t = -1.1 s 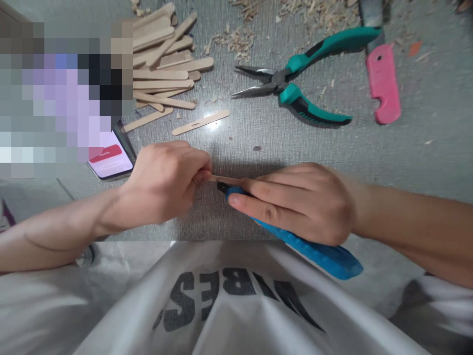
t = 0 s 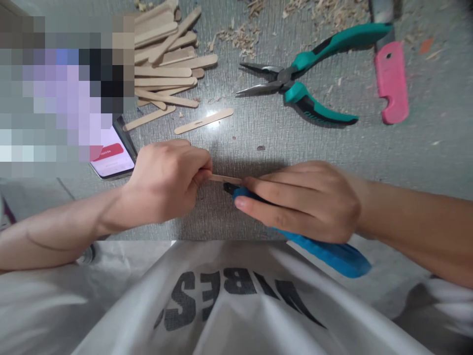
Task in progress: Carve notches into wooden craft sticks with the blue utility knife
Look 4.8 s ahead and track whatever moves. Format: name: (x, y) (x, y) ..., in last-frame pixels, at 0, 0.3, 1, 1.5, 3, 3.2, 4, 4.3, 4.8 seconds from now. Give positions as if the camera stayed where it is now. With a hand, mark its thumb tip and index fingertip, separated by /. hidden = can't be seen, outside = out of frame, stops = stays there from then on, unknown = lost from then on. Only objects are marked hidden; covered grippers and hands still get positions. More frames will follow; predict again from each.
blue utility knife: (294, 227) (289, 226) (299, 226) (302, 224) (279, 220) stops
right hand: (267, 215)/(240, 210) (259, 207)/(235, 205) (264, 207)/(237, 198) (267, 206)/(240, 196) (247, 210)/(234, 200) (244, 209)/(233, 200) unknown

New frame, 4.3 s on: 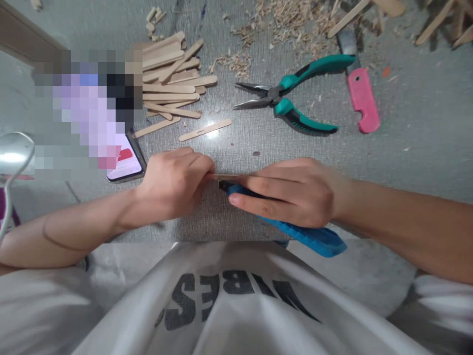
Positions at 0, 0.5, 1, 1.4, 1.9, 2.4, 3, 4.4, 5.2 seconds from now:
blue utility knife: (279, 216) (277, 216) (277, 216) (277, 216) (281, 218) (288, 218) (291, 220) (335, 205) (288, 165)
wooden craft stick: (219, 177) (217, 177) (218, 178) (218, 178) (220, 178) (220, 179) (219, 180) (209, 152) (204, 142)
left hand: (204, 173)/(202, 179) (207, 172)/(203, 180) (204, 173)/(202, 180) (206, 172)/(202, 180) (200, 175)/(198, 181) (194, 180)/(197, 181) (197, 178)/(199, 182) (198, 157)/(197, 164) (195, 148)/(202, 160)
right hand: (254, 200)/(235, 200) (257, 204)/(231, 204) (253, 205)/(231, 202) (253, 201)/(230, 201) (251, 203)/(231, 200) (257, 202)/(235, 200) (258, 202)/(234, 197) (272, 189)/(262, 178) (273, 182)/(274, 149)

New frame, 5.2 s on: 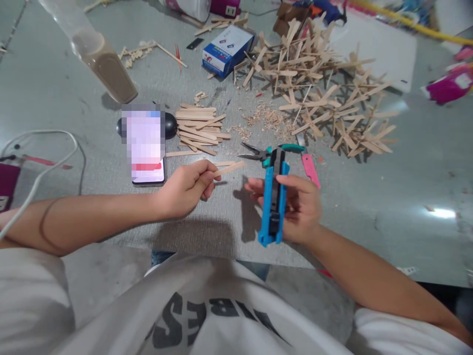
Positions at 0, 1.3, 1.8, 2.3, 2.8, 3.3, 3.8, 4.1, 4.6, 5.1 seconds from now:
blue utility knife: (274, 195) (247, 211) (245, 210) (250, 216) (251, 215) (251, 212) (250, 209) (251, 211) stops
wooden craft stick: (222, 171) (223, 173) (222, 175) (224, 179) (226, 178) (227, 178) (225, 179) stops
left hand: (215, 173)/(216, 182) (223, 186)/(224, 186) (223, 186)/(225, 188) (220, 187)/(216, 197) (225, 187)/(225, 197) (236, 189)/(228, 195) (233, 189)/(227, 193) (230, 190)/(228, 194) (226, 190)/(223, 199) (222, 191)/(219, 202)
right hand: (263, 206)/(268, 183) (233, 208)/(243, 186) (232, 208)/(240, 188) (234, 211)/(244, 193) (235, 211)/(248, 192) (239, 210)/(248, 190) (239, 205)/(250, 188) (239, 206)/(249, 189) (239, 209)/(248, 192) (238, 209)/(247, 193)

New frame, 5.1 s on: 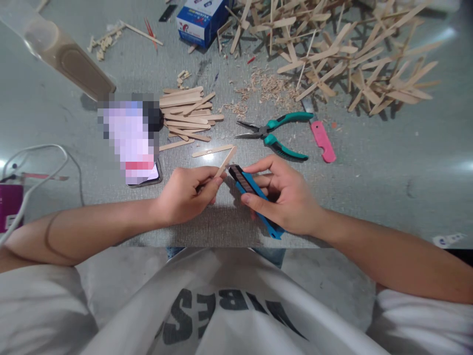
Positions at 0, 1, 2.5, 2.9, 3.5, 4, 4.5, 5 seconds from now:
blue utility knife: (255, 200) (265, 209) (262, 194) (260, 197) (267, 202) (263, 197) (262, 198) (260, 198)
left hand: (220, 179)/(220, 192) (221, 188)/(221, 196) (235, 180)/(230, 187) (227, 183)/(233, 185) (231, 185)/(232, 187) (227, 186)/(232, 187) (233, 187)/(232, 175) (226, 186)/(232, 182)
right hand: (239, 197)/(248, 178) (238, 205)/(248, 183) (246, 194)/(253, 172) (245, 197)/(248, 177) (251, 201)/(250, 178) (248, 200)/(245, 178) (247, 199)/(247, 177) (245, 197)/(246, 177)

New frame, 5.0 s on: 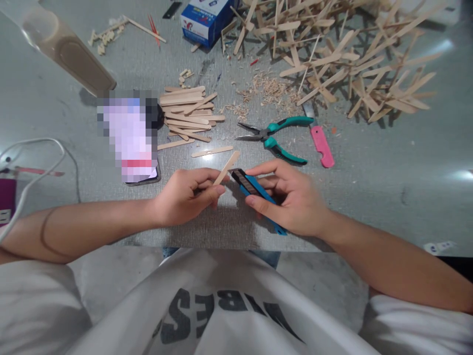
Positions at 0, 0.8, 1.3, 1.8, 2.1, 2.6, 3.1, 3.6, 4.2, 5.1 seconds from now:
blue utility knife: (258, 201) (256, 204) (255, 204) (261, 189) (255, 190) (260, 190) stops
wooden craft stick: (222, 174) (222, 175) (221, 174) (214, 168) (212, 170) (211, 187) (209, 159) (222, 169) (222, 175) (211, 167)
wooden craft stick with a slot: (213, 151) (213, 151) (213, 151) (213, 151) (213, 151) (214, 150) (248, 182) (239, 196) (247, 198) (249, 192)
left hand: (224, 187)/(230, 184) (223, 185)/(227, 187) (221, 185)/(222, 191) (216, 174)/(215, 185) (213, 174)/(217, 183) (206, 192)/(212, 199) (208, 164)/(213, 172) (220, 176)/(223, 181) (223, 179)/(225, 186) (208, 169)/(212, 181)
right hand: (243, 199)/(245, 179) (240, 200)/(243, 182) (239, 199)/(242, 183) (248, 179)/(250, 169) (239, 169)/(246, 159) (214, 147)/(216, 149) (241, 185)/(248, 194) (236, 204)/(249, 217) (241, 201)/(259, 216) (243, 202)/(252, 213)

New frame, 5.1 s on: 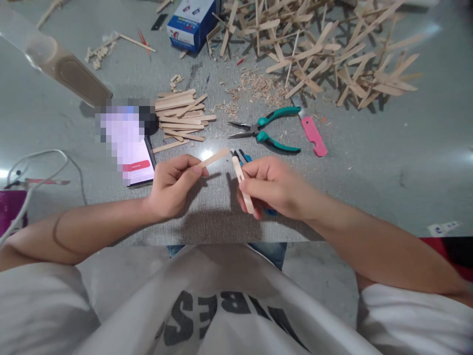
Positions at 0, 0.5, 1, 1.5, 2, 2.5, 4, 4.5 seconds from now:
blue utility knife: (255, 182) (255, 182) (255, 183) (251, 162) (264, 154) (271, 158) (290, 164) (283, 173)
wooden craft stick: (205, 165) (211, 183) (212, 181) (204, 177) (203, 177) (202, 177) (210, 171) (211, 180)
wooden craft stick with a slot: (242, 184) (203, 146) stops
left hand: (202, 166)/(207, 178) (206, 184)/(204, 197) (206, 177)/(196, 193) (206, 174)/(194, 190) (207, 175)/(193, 191) (207, 173)/(189, 190) (209, 169)/(204, 185) (206, 177)/(208, 187)
right hand: (237, 195)/(246, 204) (228, 157)/(230, 152) (240, 177)/(242, 150) (244, 147)/(243, 143) (260, 139)/(268, 137) (271, 154)/(253, 125) (257, 164)/(257, 131) (252, 175)/(241, 166)

